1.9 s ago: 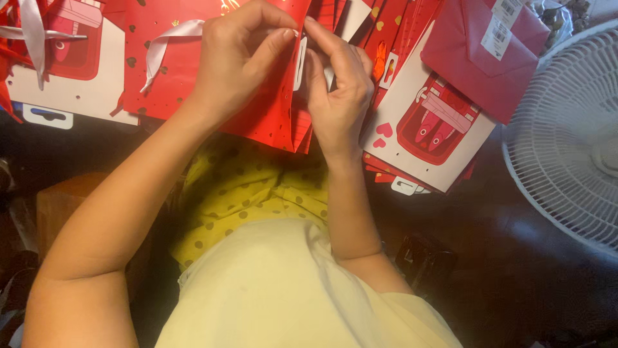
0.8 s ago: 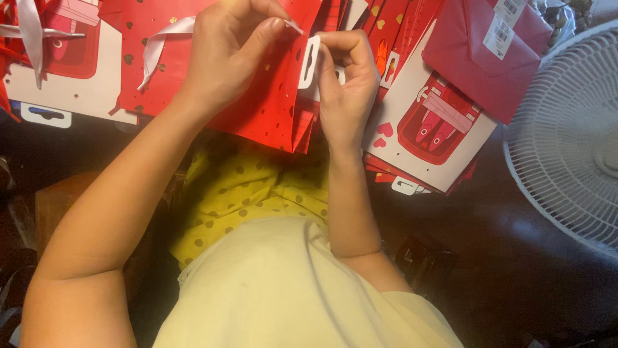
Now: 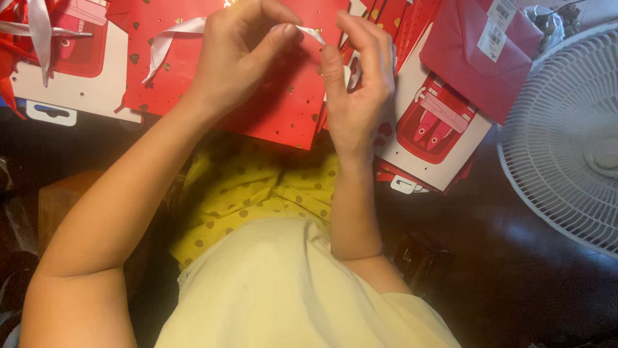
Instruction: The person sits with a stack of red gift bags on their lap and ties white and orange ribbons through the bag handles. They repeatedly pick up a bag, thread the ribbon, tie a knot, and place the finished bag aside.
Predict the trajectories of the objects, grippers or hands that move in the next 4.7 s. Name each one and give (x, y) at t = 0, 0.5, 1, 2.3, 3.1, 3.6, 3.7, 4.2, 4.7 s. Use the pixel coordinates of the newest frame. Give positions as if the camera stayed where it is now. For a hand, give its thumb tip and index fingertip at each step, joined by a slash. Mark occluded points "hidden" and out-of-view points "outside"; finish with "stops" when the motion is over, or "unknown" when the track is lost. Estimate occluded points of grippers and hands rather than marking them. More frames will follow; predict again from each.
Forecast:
red Happy Valentine's Day gift bag: (224, 60) (218, 55) (212, 50) (234, 54) (224, 46) (267, 5) (265, 0) (311, 37) (398, 4)
left hand: (292, 26)/(294, 26) (143, 7)/(147, 4) unknown
right hand: (333, 47)/(344, 22) outside outside (311, 122)/(334, 69) (336, 119)/(365, 63) (303, 64)/outside (296, 84)/outside (334, 154)/(325, 87) (336, 45)/(340, 26)

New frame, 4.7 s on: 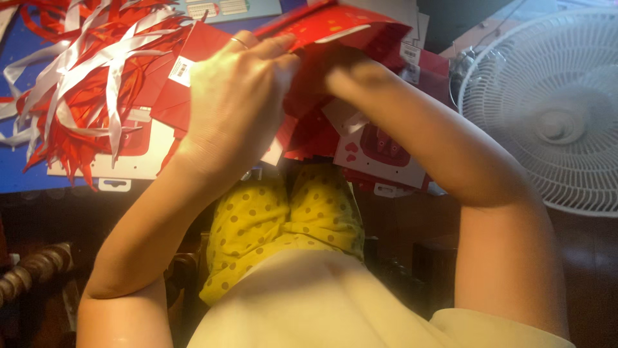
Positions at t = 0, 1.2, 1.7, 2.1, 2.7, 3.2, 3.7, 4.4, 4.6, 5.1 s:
red Happy Valentine's Day gift bag: (314, 48) (218, 46) (206, 66) (219, 65) (245, 90) (253, 108) (264, 119) (389, 115) (398, 104) (398, 104)
white cardboard insert: hidden (336, 85) (375, 32) (353, 14) (353, 14) (353, 14) hidden hidden hidden hidden
white and red Love gift bag with camera print: (185, 92) (185, 92) (185, 92) (185, 92) (185, 92) (185, 92) (185, 92) (185, 92) (216, 101) (228, 106)
left hand: (270, 77)/(284, 66) (181, 89)/(203, 62) (314, 114)/(329, 74) (271, 79)/(277, 59) (198, 57)/(151, 10) (214, 95)/(204, 57) (220, 90)/(210, 45) (324, 144)/(337, 122) (279, 118)/(283, 104) (289, 126)/(277, 110)
right hand: (294, 87)/(295, 76) (359, 88)/(360, 85) (392, 35)/(391, 36) (365, 31)/(349, 24) (282, 49)/(289, 11) (306, 68)/(295, 41) (327, 86)/(334, 49) (436, 98)/(446, 78) (403, 93)/(409, 76) (304, 112)/(298, 106)

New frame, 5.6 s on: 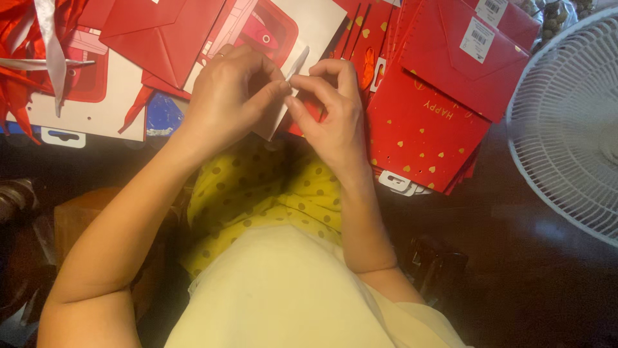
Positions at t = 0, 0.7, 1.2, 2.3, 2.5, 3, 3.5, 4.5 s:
white and red Love gift bag with camera print: (224, 46) (220, 41) (217, 39) (211, 38) (212, 38) (215, 37) (218, 39) (206, 54)
white satin ribbon: (297, 64) (290, 66) (265, 40) (257, 38) (256, 38) (259, 42) (259, 50) (277, 44)
left hand: (284, 87)/(273, 84) (278, 106)/(284, 88) (267, 72)/(262, 62) (268, 68)/(260, 66) (266, 69)/(257, 67) (265, 67)/(254, 66) (261, 90)/(256, 87) (269, 39)/(272, 38)
right hand: (290, 101)/(295, 82) (291, 105)/(289, 86) (299, 89)/(305, 57) (282, 89)/(291, 70) (281, 82)/(288, 67) (283, 79)/(287, 73) (304, 72)/(313, 53) (292, 48)/(305, 69)

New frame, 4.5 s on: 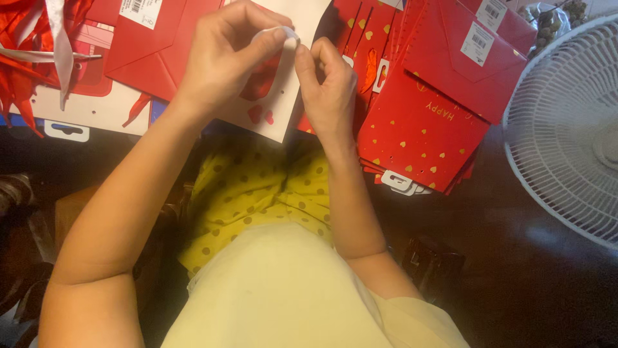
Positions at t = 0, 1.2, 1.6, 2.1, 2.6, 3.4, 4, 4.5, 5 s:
white and red Love gift bag with camera print: (217, 50) (207, 52) (207, 53) (207, 52) (207, 51) (208, 45) (195, 23) (195, 23) (206, 20)
white satin ribbon: (285, 43) (277, 38) (275, 35) (279, 37) (278, 35) (169, 90) (67, 18) hidden hidden
left hand: (278, 38)/(280, 37) (267, 39)/(267, 34) (265, 33)/(265, 31) (269, 40)/(269, 31) (264, 31)/(262, 31) outside/(201, 4) outside unknown
right hand: (299, 48)/(310, 69) (303, 54)/(305, 40) (284, 54)/(290, 38) (289, 44)/(295, 39) (287, 45)/(292, 45) (296, 41)/(301, 33) (195, 41)/(178, 4) (6, 100)/outside (186, 104)/(170, 48)

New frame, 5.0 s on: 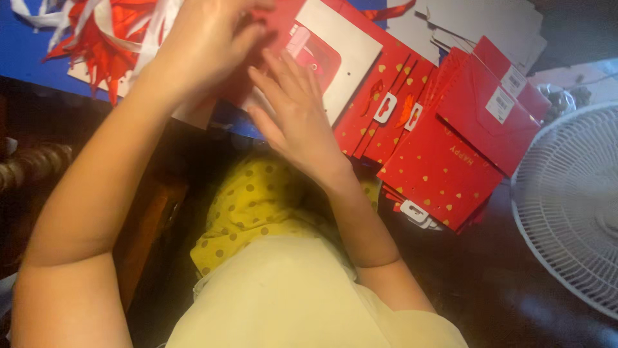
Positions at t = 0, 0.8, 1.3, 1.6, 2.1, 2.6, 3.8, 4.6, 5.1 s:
white and red Love gift bag with camera print: (285, 53) (298, 49) (312, 72) (308, 68) (302, 67) (300, 69) stops
white satin ribbon: hidden hidden (357, 134) (357, 127) (358, 117) (350, 119) (354, 132) (299, 83) (296, 80)
right hand: (249, 116)/(251, 69) (358, 118)/(363, 97) (412, 86)/(411, 65) (393, 99)/(408, 74) (361, 124)/(366, 109) (352, 118)/(360, 106) (360, 119)/(375, 101) (356, 101)/(366, 89) (348, 94)/(358, 88)

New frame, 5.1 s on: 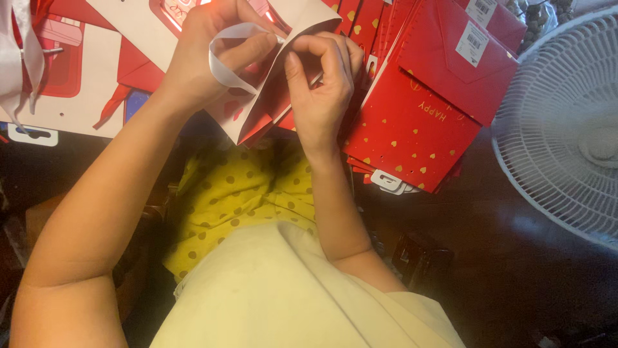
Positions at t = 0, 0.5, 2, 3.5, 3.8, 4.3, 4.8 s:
white and red Love gift bag with camera print: (214, 34) (217, 34) (217, 35) (203, 29) stops
white satin ribbon: (213, 53) (223, 58) (236, 28) hidden hidden (267, 61) (266, 57)
left hand: (269, 39)/(266, 41) (274, 44)/(272, 41) (177, 1)/outside unknown
right hand: (287, 56)/(297, 47) (306, 53)/(314, 48) (297, 47)/(314, 19) (285, 71)/(297, 76) (286, 72)/(297, 76) (289, 69)/(297, 72) (281, 76)/(287, 49)

